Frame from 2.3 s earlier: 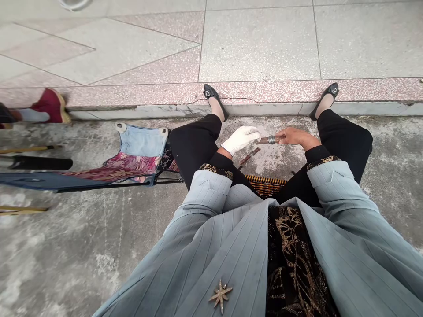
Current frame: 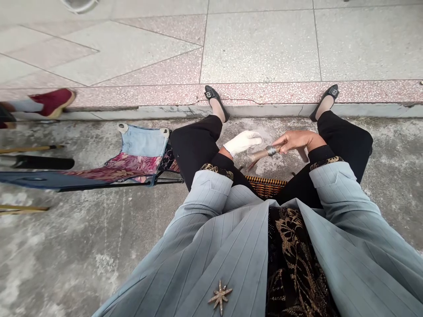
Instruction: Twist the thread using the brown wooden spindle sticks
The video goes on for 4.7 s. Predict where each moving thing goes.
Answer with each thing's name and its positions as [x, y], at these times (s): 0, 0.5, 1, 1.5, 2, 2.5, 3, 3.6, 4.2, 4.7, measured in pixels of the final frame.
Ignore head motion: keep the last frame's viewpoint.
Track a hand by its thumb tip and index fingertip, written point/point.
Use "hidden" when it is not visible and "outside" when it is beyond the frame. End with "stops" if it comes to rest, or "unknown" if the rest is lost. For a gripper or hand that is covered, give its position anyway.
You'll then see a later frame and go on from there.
light brown bent wooden spindle stick: [280, 148] [284, 121] [278, 143] [290, 111] [281, 139] [279, 133] [283, 119] [280, 150] [283, 127] [280, 134]
dark reddish-brown straight spindle stick: [252, 165] [243, 163] [252, 159] [250, 160] [253, 157] [250, 157] [255, 163] [254, 159] [253, 158] [250, 156]
left hand: [266, 140]/[261, 143] [268, 136]/[264, 141] [264, 140]/[261, 144] [267, 135]/[264, 142] [267, 141]/[264, 145] [263, 131]/[259, 137] [268, 140]/[264, 145] [267, 141]/[265, 144] [267, 141]/[265, 145] [263, 132]/[260, 137]
right hand: [282, 154]/[270, 150] [279, 122]/[278, 116] [280, 148]/[271, 145] [288, 112]/[285, 109] [282, 143]/[277, 140] [281, 138]/[269, 131] [279, 121]/[278, 115] [280, 153]/[271, 150] [281, 130]/[279, 126] [280, 139]/[270, 134]

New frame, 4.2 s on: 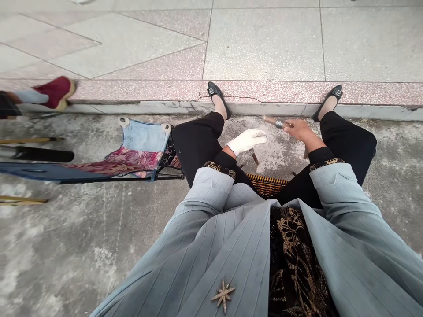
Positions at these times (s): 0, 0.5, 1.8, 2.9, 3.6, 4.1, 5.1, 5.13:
light brown bent wooden spindle stick: [286, 127] [282, 133] [282, 128] [288, 118] [283, 141] [296, 108] stops
left hand: [269, 140]/[267, 144] [265, 131]/[262, 135] unknown
right hand: [283, 130]/[281, 125] [282, 138]/[272, 133] [282, 134]/[273, 128] [284, 124]/[277, 115] [283, 146]/[278, 141] [293, 110]/[288, 104] [290, 115]/[285, 106] [291, 113]/[287, 105]

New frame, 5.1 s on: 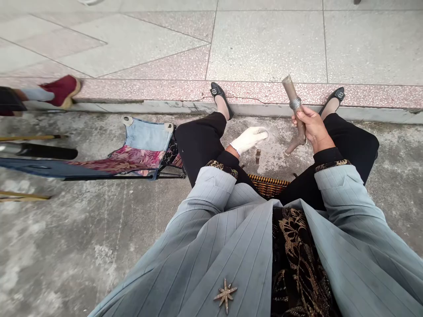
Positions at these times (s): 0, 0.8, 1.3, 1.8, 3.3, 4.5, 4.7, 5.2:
light brown bent wooden spindle stick: [297, 112] [284, 149] [291, 120] [284, 145] [301, 101] [296, 73] [289, 94] [292, 86]
dark reddish-brown straight spindle stick: [258, 157] [256, 151] [256, 154] [253, 153] [248, 153] [255, 133] [260, 131] [256, 135]
left hand: [272, 134]/[267, 140] [270, 137]/[267, 140] [275, 142]/[270, 146] [268, 138]/[266, 141] [276, 105]/[271, 114] [276, 100]/[272, 112] [274, 102]/[269, 112] [272, 98]/[268, 108]
right hand: [293, 114]/[290, 106] [284, 155]/[273, 150] [286, 119]/[286, 113] [283, 150]/[276, 145] [300, 108]/[286, 94] [289, 74]/[288, 76] [284, 97]/[284, 96] [288, 92]/[281, 94]

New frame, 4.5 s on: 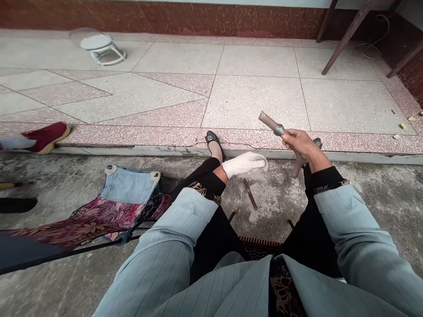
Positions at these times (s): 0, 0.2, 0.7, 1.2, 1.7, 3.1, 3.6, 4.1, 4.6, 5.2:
light brown bent wooden spindle stick: [286, 136] [281, 149] [283, 151] [283, 149] [284, 154] [287, 146] [285, 168] [283, 149] [290, 156] [283, 155]
dark reddish-brown straight spindle stick: [251, 195] [256, 192] [251, 195] [252, 192] [255, 191] [264, 200] [255, 190] hidden hidden [251, 183]
left hand: [270, 163]/[267, 171] [268, 164]/[264, 171] [266, 159]/[262, 166] [266, 167]/[261, 172] [266, 166]/[263, 170] [273, 171]/[266, 179] stops
right hand: [280, 137]/[279, 137] [277, 153]/[277, 150] [281, 158]/[274, 157] [279, 152]/[280, 151] [281, 160]/[274, 158] [280, 147]/[283, 147] [285, 175]/[277, 175] [278, 153]/[279, 153] [288, 166]/[280, 165] [281, 160]/[281, 158]

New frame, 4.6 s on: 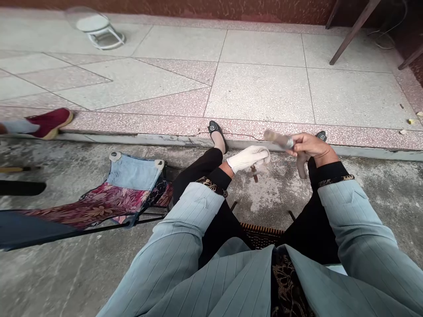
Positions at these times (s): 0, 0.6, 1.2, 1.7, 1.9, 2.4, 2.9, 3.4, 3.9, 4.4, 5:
light brown bent wooden spindle stick: [295, 146] [287, 146] [292, 135] [288, 165] [294, 144] [292, 134] [289, 134] [288, 169] hidden hidden [257, 195]
dark reddish-brown straight spindle stick: hidden [254, 172] [260, 170] [249, 174] [251, 160] [251, 156] [259, 170] [270, 187] [260, 184] [275, 189] [263, 187]
right hand: [292, 156]/[284, 155] [284, 151]/[284, 149] [288, 137]/[288, 137] [287, 169]/[283, 168] [293, 151]/[285, 150] [290, 135]/[288, 136] [285, 134]/[284, 136] [290, 175]/[287, 174] unknown

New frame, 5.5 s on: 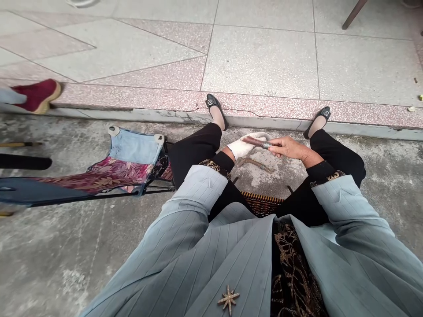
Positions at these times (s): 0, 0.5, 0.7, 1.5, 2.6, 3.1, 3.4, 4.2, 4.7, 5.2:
dark reddish-brown straight spindle stick: [270, 147] [281, 132] [280, 136] [278, 140] [279, 139] [282, 133] [277, 161] [279, 129] [287, 120] [288, 121]
left hand: [269, 142]/[271, 143] [270, 148]/[270, 152] [270, 149]/[269, 155] [269, 144]/[268, 147] unknown
right hand: [268, 150]/[267, 153] [276, 133]/[281, 140] [276, 137]/[280, 142] [276, 142]/[281, 148] [278, 145]/[278, 149] [278, 136]/[282, 141] [276, 166]/[281, 166] [276, 131]/[278, 134] [283, 121]/[286, 127] [284, 120]/[287, 127]

